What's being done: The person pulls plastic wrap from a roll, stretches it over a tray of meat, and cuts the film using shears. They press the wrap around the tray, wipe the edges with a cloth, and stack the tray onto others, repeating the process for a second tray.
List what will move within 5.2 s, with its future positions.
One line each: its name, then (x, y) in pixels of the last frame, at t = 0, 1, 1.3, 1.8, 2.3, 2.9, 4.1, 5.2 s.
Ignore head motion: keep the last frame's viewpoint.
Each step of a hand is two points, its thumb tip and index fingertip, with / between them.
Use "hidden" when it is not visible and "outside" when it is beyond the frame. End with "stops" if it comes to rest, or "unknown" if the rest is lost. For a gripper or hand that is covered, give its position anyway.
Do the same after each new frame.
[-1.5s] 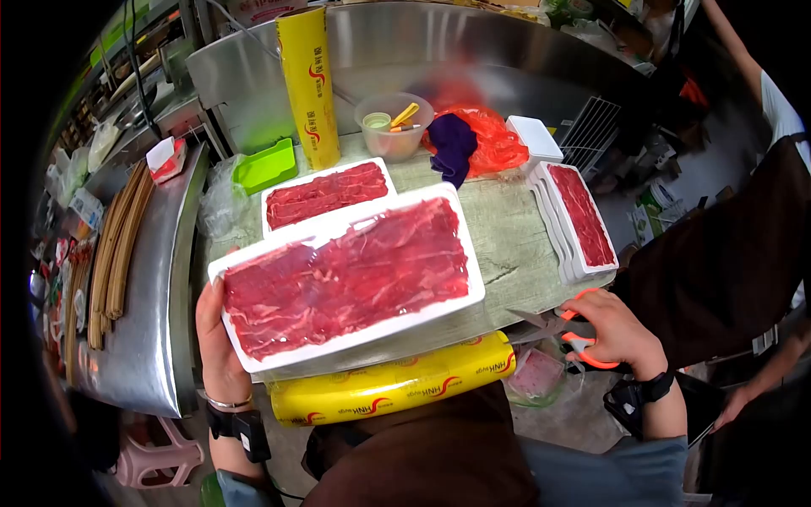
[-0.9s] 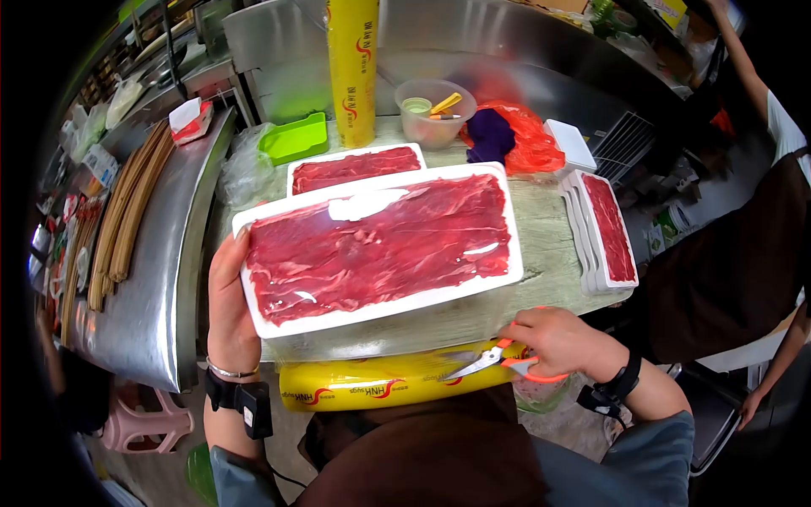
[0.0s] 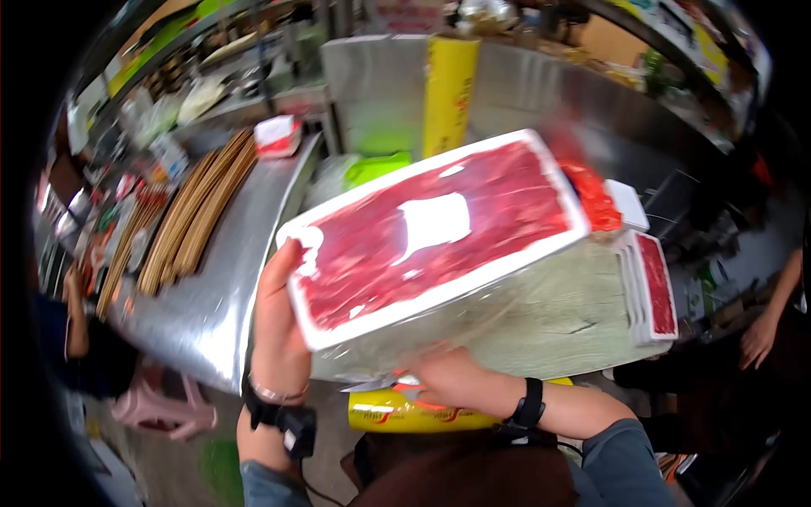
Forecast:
film-wrapped white tray of sliced meat: (431, 237) (379, 273) (401, 369) (412, 393) (407, 418) (411, 410) (466, 398) (533, 340)
orange-handled scissors: (395, 383) (451, 326) stops
left hand: (290, 239)/(327, 225) (266, 296)/(298, 275) (294, 354)/(321, 341) (318, 359)/(340, 355) (314, 375)/(329, 361) (323, 374)/(340, 362) (373, 363)/(387, 347) (403, 370)/(408, 366)
right hand: (416, 395)/(400, 368) (548, 300)/(537, 292) (604, 289)/(584, 303) (577, 309)/(559, 313) (517, 357)/(502, 354) (556, 278)/(530, 266) (513, 365)/(523, 366) (570, 321)/(556, 346)

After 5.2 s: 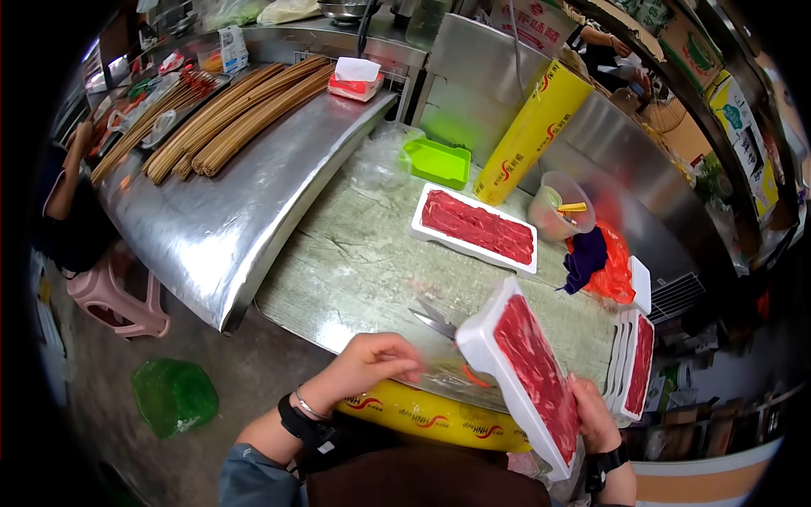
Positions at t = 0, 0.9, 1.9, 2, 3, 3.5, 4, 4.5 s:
film-wrapped white tray of sliced meat: (532, 376) (494, 450) (468, 420) (469, 421) (472, 434) (628, 375) (640, 366) (634, 365)
left hand: (411, 366)/(417, 364) (437, 379)/(439, 381) (433, 344)/(442, 305) (441, 343)/(449, 305) (510, 408)/(512, 396) (410, 335)/(413, 318) (399, 340)/(404, 329) (401, 339)/(404, 331)
right hand: (572, 371)/(550, 390) (530, 410)/(543, 425) (525, 396)/(528, 412) (523, 397)/(526, 412) (528, 411)/(533, 418) (660, 399)/(644, 402) (664, 385)/(649, 391) (658, 386)/(643, 391)

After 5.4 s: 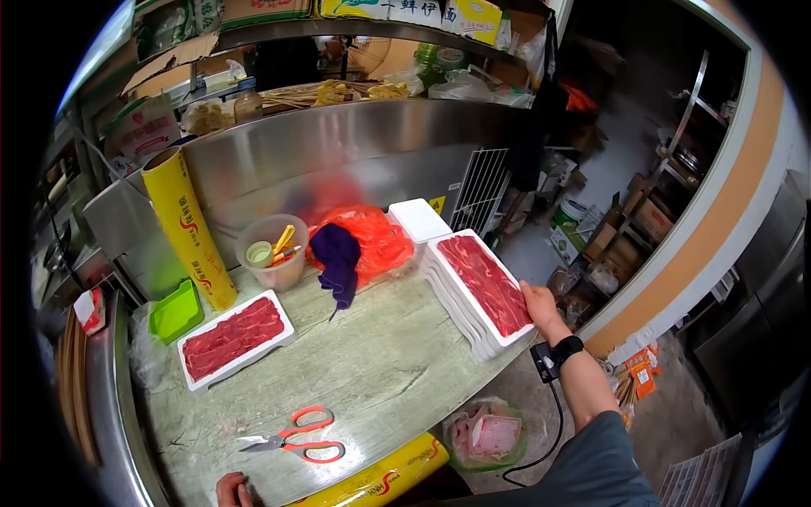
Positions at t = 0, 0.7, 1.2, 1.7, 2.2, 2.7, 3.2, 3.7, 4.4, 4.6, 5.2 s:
white tray of sliced meat: (233, 338) (233, 338) (233, 338) (233, 338) (233, 339) (271, 410) (275, 414) (272, 410) (261, 401) stops
orange-handled scissors: (281, 440) (281, 440) (281, 440) (369, 350) (397, 324) stops
dark purple cloth: (336, 260) (336, 260) (336, 260) (336, 260) (336, 260) (336, 260) (335, 258) (387, 309) (360, 385) (350, 407) (352, 390)
left hand: (240, 484)/(241, 475) (240, 483)/(242, 475) (240, 488)/(240, 481) (250, 496)/(242, 486) (197, 409)/(175, 379) (237, 477)/(190, 435) (292, 495)/(223, 443) (285, 488)/(226, 439) (288, 476)/(229, 431) stops
right hand: (521, 281)/(520, 297) (530, 278)/(525, 294) (359, 414)/(348, 388) (383, 375)/(366, 352) (289, 336)/(284, 306) (354, 339)/(345, 323) (336, 286)/(350, 282) (395, 244)/(395, 238) (298, 406)/(297, 397) (294, 442)/(291, 434) (298, 407)/(289, 394)

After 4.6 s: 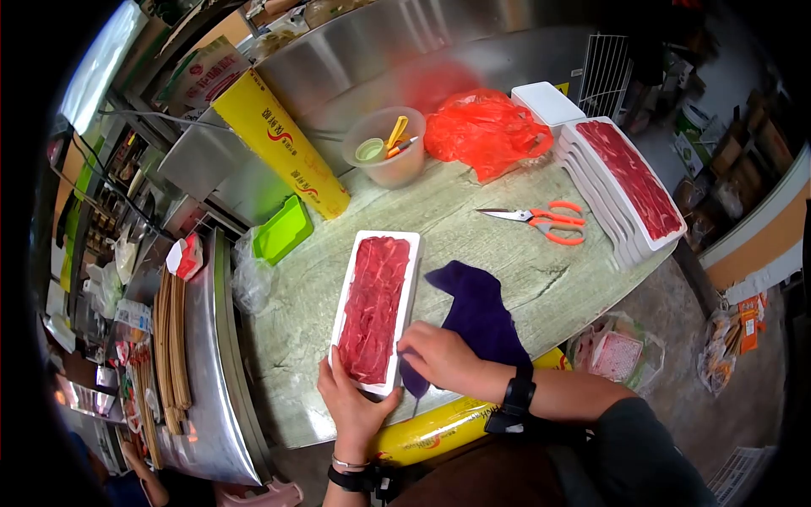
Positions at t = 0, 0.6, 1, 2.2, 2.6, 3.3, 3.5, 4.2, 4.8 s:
white tray of sliced meat: (374, 311) (376, 309) (375, 309) (374, 310) (372, 310) (377, 320) (381, 334) (383, 334) (377, 349)
dark purple cloth: (476, 314) (480, 293) (478, 296) (490, 277) (482, 297) (489, 273) (509, 252) (507, 270) (512, 264)
left hand: (396, 391)/(333, 349) (395, 392)/(333, 350) (395, 392)/(332, 351) (396, 392)/(334, 352) (395, 393)/(336, 351) (393, 404)/(335, 362) (390, 418)/(333, 373) (391, 419)/(333, 374) (352, 432)/(317, 369)
right hand: (407, 357)/(405, 347) (416, 315)/(406, 301) (418, 313)/(407, 298) (418, 284)/(422, 275) (418, 305)/(417, 302) (433, 278)/(432, 274) (449, 251)/(449, 245) (450, 300)/(440, 281) (462, 313)/(444, 303)

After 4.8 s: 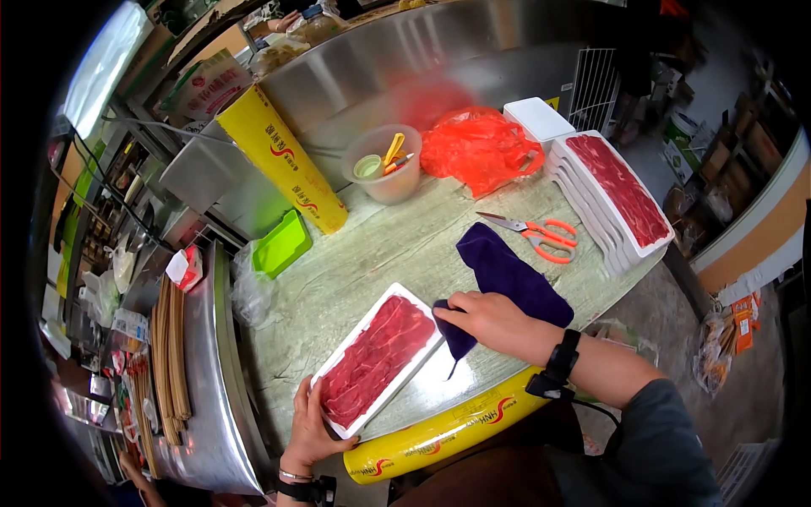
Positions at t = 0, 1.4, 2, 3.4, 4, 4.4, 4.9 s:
dark purple cloth: (507, 275) (495, 260) (493, 267) (496, 288) (492, 277) (508, 298) (499, 285)
right hand: (460, 323)/(442, 314) (428, 282)/(438, 280) (424, 307)/(410, 298) (454, 344)/(439, 329) (420, 298)/(410, 290) (468, 352)/(456, 336) (441, 323)/(424, 306)

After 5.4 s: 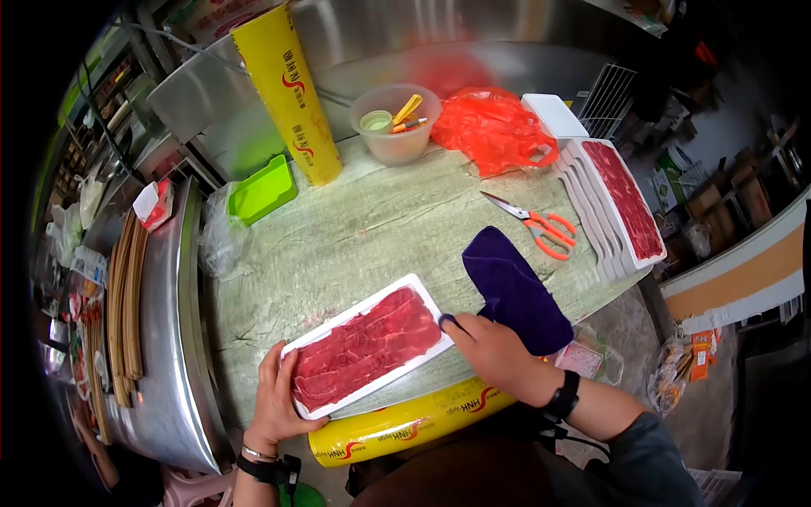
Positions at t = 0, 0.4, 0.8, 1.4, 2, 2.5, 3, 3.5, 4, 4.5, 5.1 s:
white tray of sliced meat: (365, 347) (365, 347) (362, 346) (336, 302) (341, 298) (341, 299) (341, 299) (340, 300) stops
dark purple cloth: (512, 290) (506, 274) (514, 285) (499, 300) (467, 259) (467, 254) (461, 270) (461, 313) (455, 287) (445, 261) (461, 316)
left hand: (323, 419)/(295, 351) (324, 418)/(295, 352) (324, 421)/(286, 350) (281, 331)/(262, 305) (369, 389)/(296, 342) (366, 388)/(305, 336) (366, 386)/(304, 337) stops
right hand: (465, 345)/(449, 323) (429, 295)/(417, 275) (464, 318)/(447, 304) (434, 350)/(418, 340) (376, 221)/(361, 214) (370, 241)/(360, 232) (390, 307)/(377, 293) (414, 381)/(393, 360) (380, 307)/(365, 288) (347, 232)/(340, 221) (420, 377)/(395, 354)

